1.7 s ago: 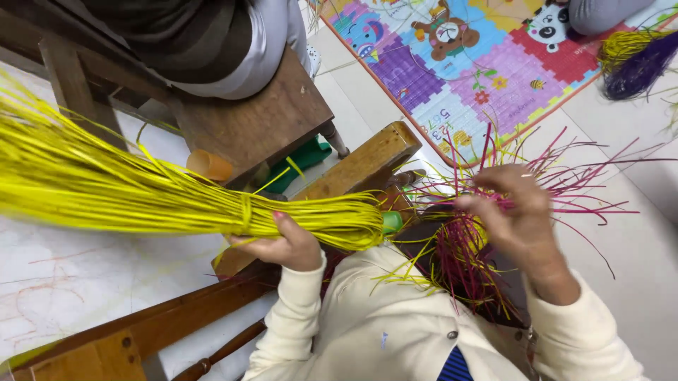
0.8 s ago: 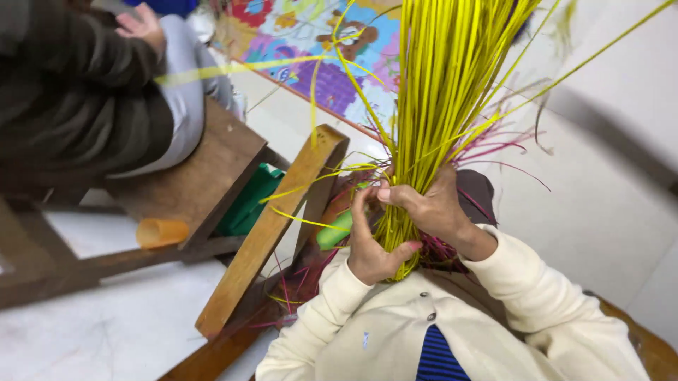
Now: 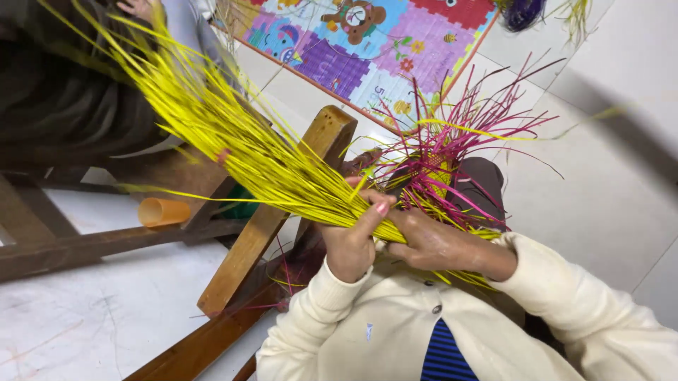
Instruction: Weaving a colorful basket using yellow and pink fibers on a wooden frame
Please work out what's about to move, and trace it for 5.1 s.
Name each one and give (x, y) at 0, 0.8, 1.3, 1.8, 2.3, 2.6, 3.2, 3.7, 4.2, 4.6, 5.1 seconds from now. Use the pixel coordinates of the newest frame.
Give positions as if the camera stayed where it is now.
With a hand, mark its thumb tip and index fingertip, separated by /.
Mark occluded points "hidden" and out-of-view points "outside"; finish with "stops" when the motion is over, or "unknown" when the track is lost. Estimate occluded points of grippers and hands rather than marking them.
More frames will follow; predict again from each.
bundle of yellow fibers: (312, 193) (474, 210) (427, 187) (409, 193) (333, 196) (322, 190) (303, 184) (276, 193) (257, 202) (252, 195) (247, 193)
orange plastic cup: (164, 213) (164, 213) (164, 213) (164, 213) (164, 213) (164, 213) (157, 209) (147, 224) (150, 233) (131, 160) (212, 145)
left hand: (385, 204)/(355, 179) (361, 238)/(362, 229) (330, 232)/(354, 234) (288, 221)/(300, 219) (233, 206)/(252, 187) (284, 231)/(294, 206) (154, 228)/(136, 216) (160, 221)/(151, 226) (164, 242)/(148, 241) (149, 174)/(145, 174) (219, 149)/(216, 151)
right hand: (389, 243)/(377, 228) (430, 232)/(429, 239) (379, 224)/(382, 229) (365, 211)/(360, 213) (358, 198)/(349, 186) (342, 196)/(336, 183) (322, 192)/(329, 192) (296, 198)/(298, 193) (269, 199)/(262, 188) (282, 212)/(258, 184) (320, 218)/(303, 200)

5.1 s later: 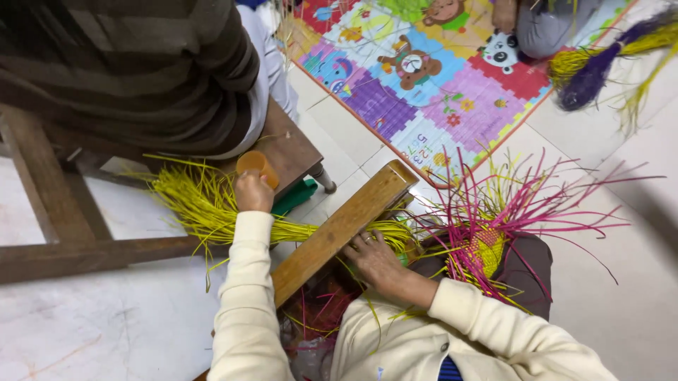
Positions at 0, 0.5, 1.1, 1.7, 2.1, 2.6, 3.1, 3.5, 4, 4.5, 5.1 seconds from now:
partly woven pink and yellow basket: (479, 248) (479, 248) (498, 253) (481, 252) (461, 251) (462, 248) (464, 256) (459, 254) (463, 258) (460, 254) (473, 247)
left hand: (264, 177)/(261, 178) (262, 183)/(251, 173) outside (469, 261)/(471, 253) (436, 245)/(440, 254) (439, 244)/(445, 248) (450, 248)/(452, 251) (453, 246)/(458, 245) (450, 252)/(451, 253) (451, 247)/(453, 247) (469, 240)/(464, 248)
right hand: (356, 274)/(343, 251) (413, 292)/(402, 261) (513, 298)/(512, 267) (491, 253)/(489, 236) (475, 246)/(472, 241) (470, 198)/(461, 191) (466, 238)/(464, 238) (468, 241)/(470, 236) (471, 232)/(467, 232) (473, 246)/(475, 247) (483, 251)/(482, 254)

